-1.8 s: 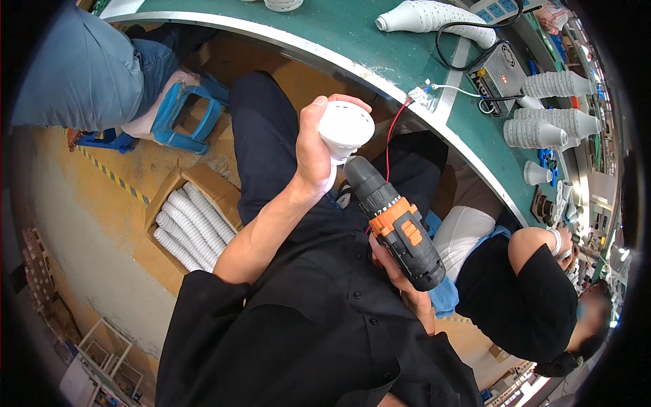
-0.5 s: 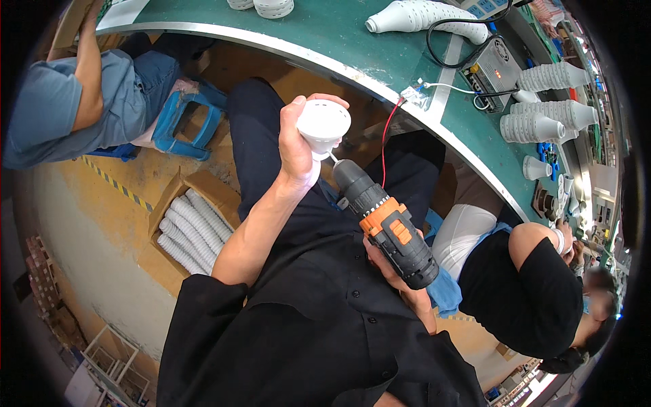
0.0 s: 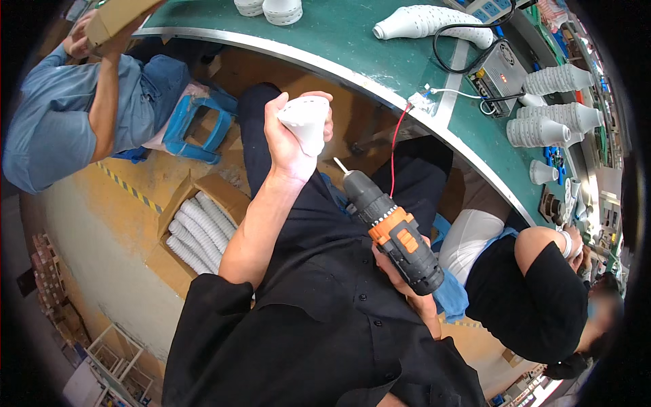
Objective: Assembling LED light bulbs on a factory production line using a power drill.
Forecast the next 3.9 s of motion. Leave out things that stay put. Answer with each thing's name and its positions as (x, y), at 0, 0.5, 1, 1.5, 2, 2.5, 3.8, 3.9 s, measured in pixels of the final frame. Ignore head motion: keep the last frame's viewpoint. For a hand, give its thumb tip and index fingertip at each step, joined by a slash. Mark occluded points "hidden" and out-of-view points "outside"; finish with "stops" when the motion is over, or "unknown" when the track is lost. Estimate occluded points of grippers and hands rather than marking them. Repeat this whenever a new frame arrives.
orange and black power drill: (397, 233) (396, 228) (388, 228) (383, 232) (380, 228) (375, 230) (391, 234) (390, 234)
white plastic bulb housing: (306, 122) (303, 111) (335, 18) outside outside outside stops
white plastic bulb housing: (393, 26) (393, 26) (393, 26) (393, 26) (393, 26) (407, 24) (326, 142) (326, 141)
left hand: (283, 95)/(327, 98) (276, 77)/(321, 85) outside outside outside (406, 37)/(394, 3) (289, 104)/(342, 112) (290, 102)/(340, 112)

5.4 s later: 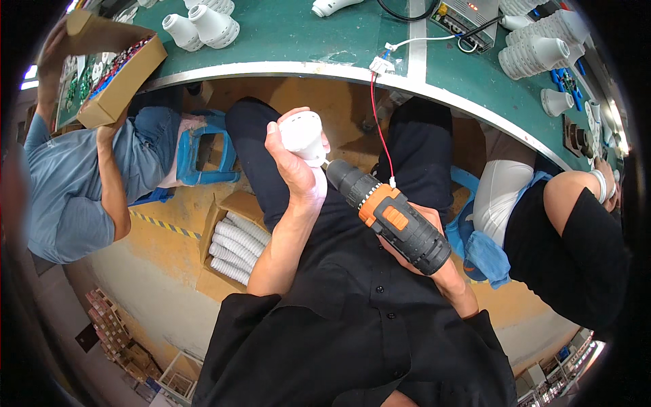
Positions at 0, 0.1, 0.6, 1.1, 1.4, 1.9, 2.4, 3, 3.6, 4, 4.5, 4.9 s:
orange and black power drill: (388, 214) (389, 214) (388, 213) (390, 213) (389, 213) (392, 211) (393, 207) (394, 201) (395, 203) (399, 205) (421, 186) (387, 187)
white plastic bulb housing: (304, 137) (305, 138) (305, 137) (308, 137) (310, 136) (322, 136) (330, 135) (322, 130) (316, 129) (298, 115) (289, 68) outside
left hand: (266, 125)/(306, 111) (268, 125)/(307, 112) (268, 125)/(306, 112) (274, 124)/(311, 112) (277, 123)/(314, 112) (287, 122)/(328, 109) (289, 122)/(326, 112) (279, 119)/(318, 108) (275, 118)/(314, 106) (256, 109)/(295, 94) (268, 51)/(280, 50) outside
right hand: (384, 237)/(384, 223) (384, 237)/(385, 224) (384, 236)/(385, 224) (387, 236)/(387, 224) (388, 236)/(388, 224) (387, 233)/(392, 221) (385, 231)/(384, 219) (380, 226)/(385, 220) (382, 225)/(388, 218) (386, 228)/(394, 215) (402, 212)/(403, 204) (381, 218)/(382, 206)

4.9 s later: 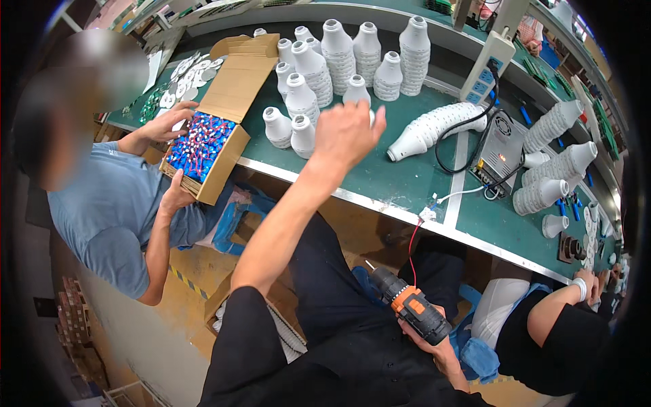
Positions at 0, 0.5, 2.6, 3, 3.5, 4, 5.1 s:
orange and black power drill: (410, 303) (420, 301) (401, 301) (399, 302) (396, 302) (394, 305) (412, 301)
white plastic bulb housing: (370, 119) (375, 94) (358, 92) stops
left hand: (384, 111)/(362, 115) (380, 91)/(372, 88) (197, 182)/(198, 174) (201, 179)/(201, 172) (204, 182)/(210, 164) (201, 189)/(205, 174) (401, 166)/(393, 140)

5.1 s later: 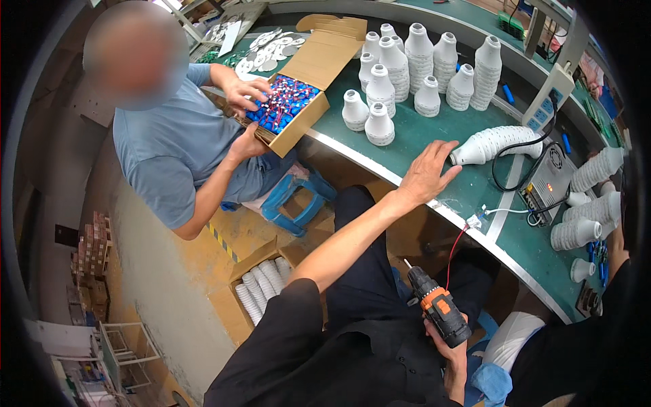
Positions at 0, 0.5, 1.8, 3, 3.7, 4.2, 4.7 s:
orange and black power drill: (438, 304) (431, 309) (420, 303) (442, 312) (428, 316) (424, 316) (434, 319)
white plastic bulb housing: (468, 154) (468, 154) (435, 147) (390, 241) (397, 244) (393, 242) (402, 245)
left hand: (458, 170)/(456, 145) (458, 166)/(454, 143) (438, 157)/(439, 132) (376, 210)/(406, 220) (382, 221)/(404, 222) (372, 221)/(402, 222) (385, 229)/(409, 226)
right hand: (425, 324)/(430, 319) (421, 328)/(426, 317) (413, 324)/(423, 318) (426, 329)/(432, 319) (415, 338)/(425, 325) stops

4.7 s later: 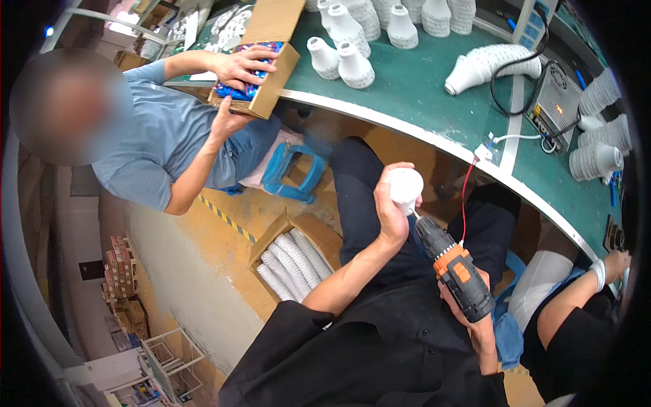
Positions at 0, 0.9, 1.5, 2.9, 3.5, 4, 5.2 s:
orange and black power drill: (456, 269) (456, 267) (457, 265) (445, 272) stops

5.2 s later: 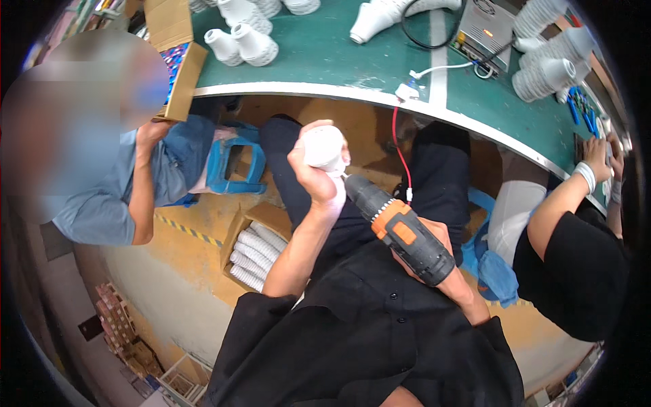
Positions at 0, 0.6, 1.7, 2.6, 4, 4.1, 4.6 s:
white plastic bulb housing: (325, 150) (329, 151) (343, 150) (330, 147) (322, 143) (324, 144) (328, 147)
left hand: (296, 142)/(329, 122) (301, 143)/(334, 123) (316, 140)/(349, 126) (300, 134)/(336, 120) (294, 124)/(328, 112) (297, 125)/(331, 114) (300, 131)/(337, 118)

